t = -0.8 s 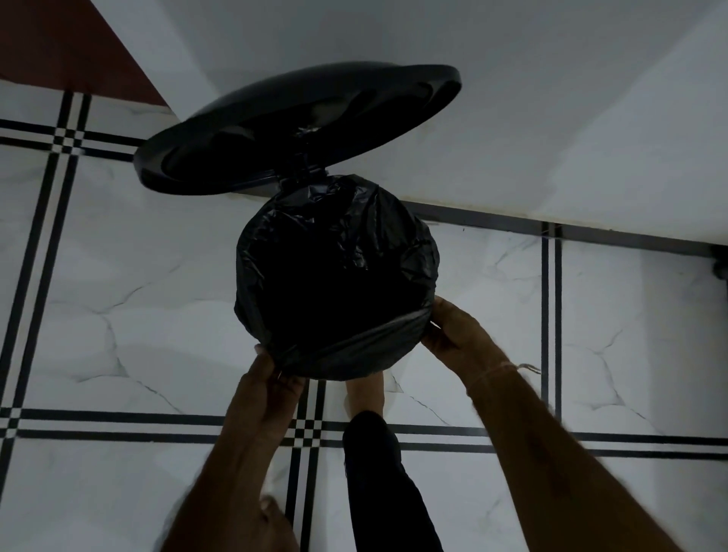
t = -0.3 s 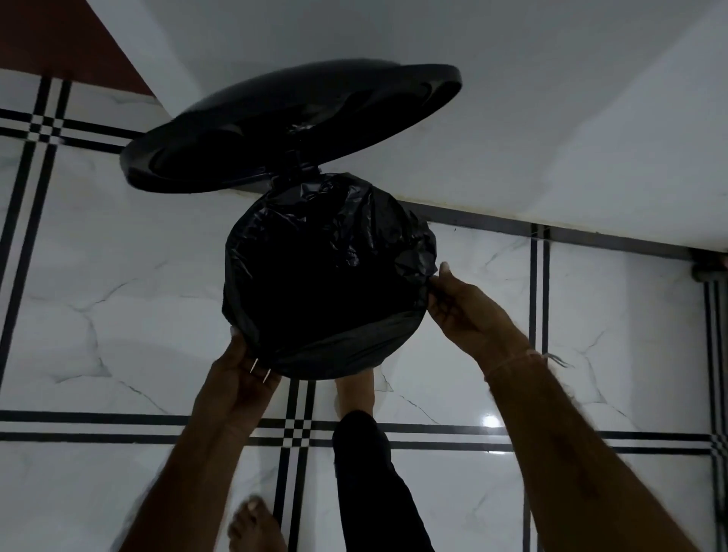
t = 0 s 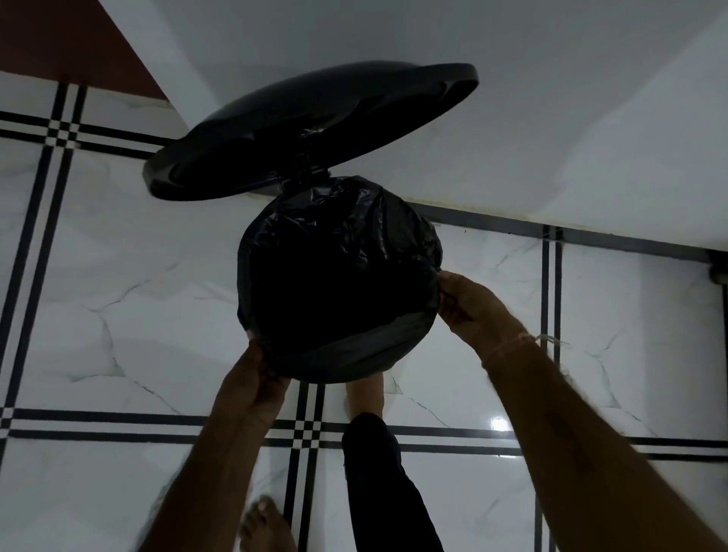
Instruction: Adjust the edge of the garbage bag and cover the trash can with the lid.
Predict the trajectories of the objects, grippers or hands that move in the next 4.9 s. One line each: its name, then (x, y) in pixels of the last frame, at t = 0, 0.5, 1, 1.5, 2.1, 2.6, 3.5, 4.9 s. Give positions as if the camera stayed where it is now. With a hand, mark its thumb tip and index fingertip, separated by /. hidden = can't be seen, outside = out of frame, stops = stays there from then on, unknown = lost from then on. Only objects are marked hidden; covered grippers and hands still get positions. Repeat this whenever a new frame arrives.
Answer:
left hand: (264, 337)/(283, 326) (237, 331)/(270, 322) (299, 366)/(318, 358) (303, 362)/(313, 346) (272, 351)/(291, 341) (239, 281)/(254, 285) (268, 205)/(275, 219) (278, 363)/(303, 359)
right hand: (432, 280)/(425, 277) (439, 267)/(421, 266) (433, 320)/(407, 320) (435, 310)/(400, 312) (442, 309)/(412, 309) (431, 248)/(426, 254) (359, 168)/(357, 196) (437, 290)/(422, 300)

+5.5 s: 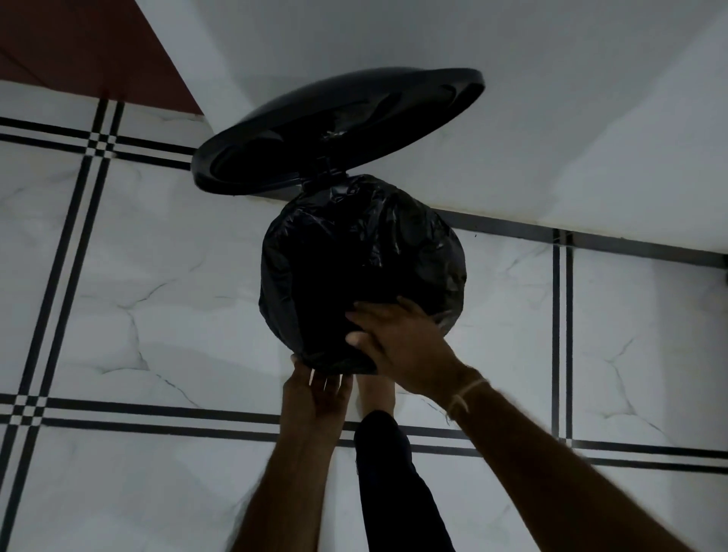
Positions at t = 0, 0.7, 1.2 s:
left hand: (301, 350)/(320, 341) (298, 344)/(315, 335) (206, 286)/(220, 305)
right hand: (351, 334)/(351, 320) (446, 304)/(425, 299) (499, 197)/(503, 182)

